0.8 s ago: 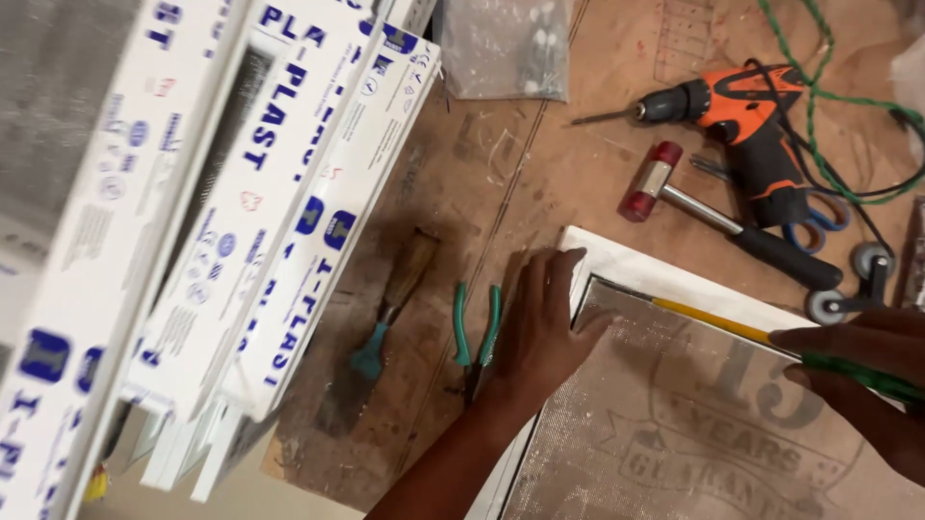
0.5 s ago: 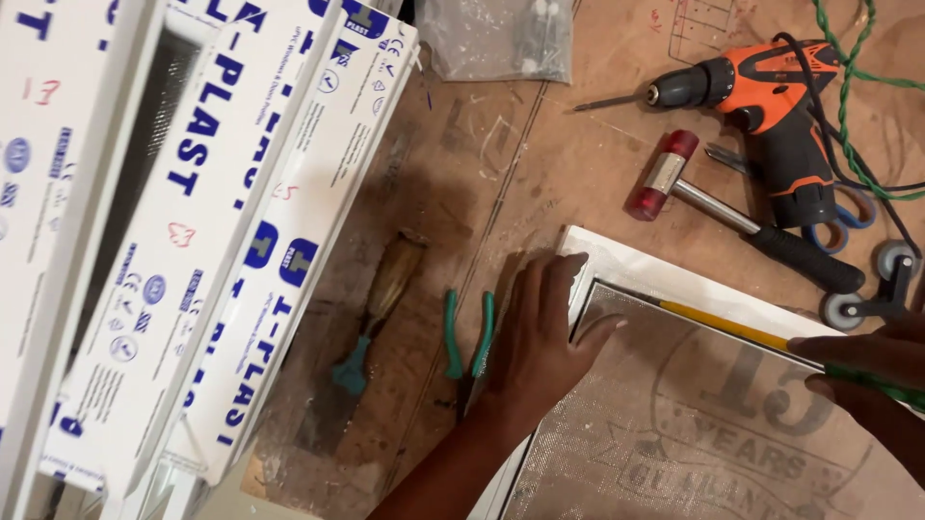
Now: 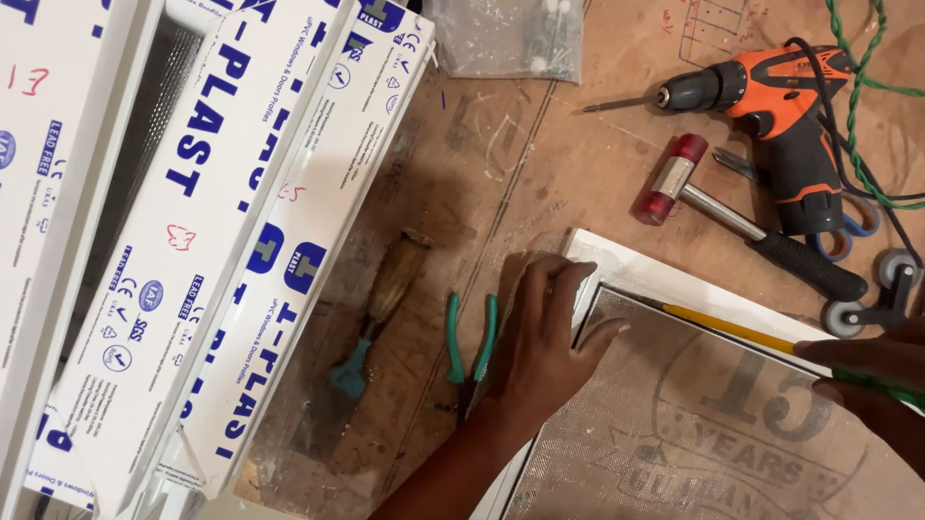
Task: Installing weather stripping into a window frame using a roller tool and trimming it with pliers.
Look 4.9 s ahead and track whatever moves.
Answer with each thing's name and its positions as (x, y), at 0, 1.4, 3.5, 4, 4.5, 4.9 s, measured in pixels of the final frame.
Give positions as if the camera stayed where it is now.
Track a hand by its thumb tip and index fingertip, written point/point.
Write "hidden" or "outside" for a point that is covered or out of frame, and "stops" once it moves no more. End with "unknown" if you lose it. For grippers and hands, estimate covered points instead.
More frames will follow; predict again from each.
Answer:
screwdriver with green handle and yellow shaft: (770, 342) hidden hidden (740, 275) (610, 355) (631, 424)
left hand: (621, 324)/(589, 264) (742, 305)/(760, 294) (598, 243)/(619, 220) (601, 241)/(619, 216) (631, 285)/(650, 274) (585, 313)/(604, 295)

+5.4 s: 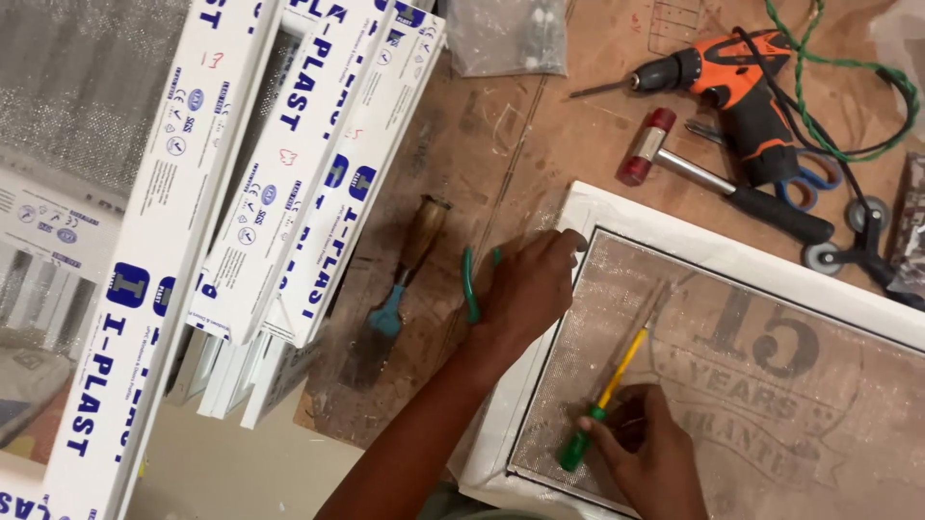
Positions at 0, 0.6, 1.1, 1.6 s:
screwdriver with green handle and yellow shaft: (616, 378) (729, 307) (725, 271) (728, 244)
left hand: (566, 262)/(579, 246) (608, 271)/(603, 194) (623, 251)/(583, 189) (619, 246)/(585, 191)
right hand: (583, 415)/(621, 402) (754, 354)/(765, 331) (769, 312)/(756, 284) (762, 277)/(747, 254)

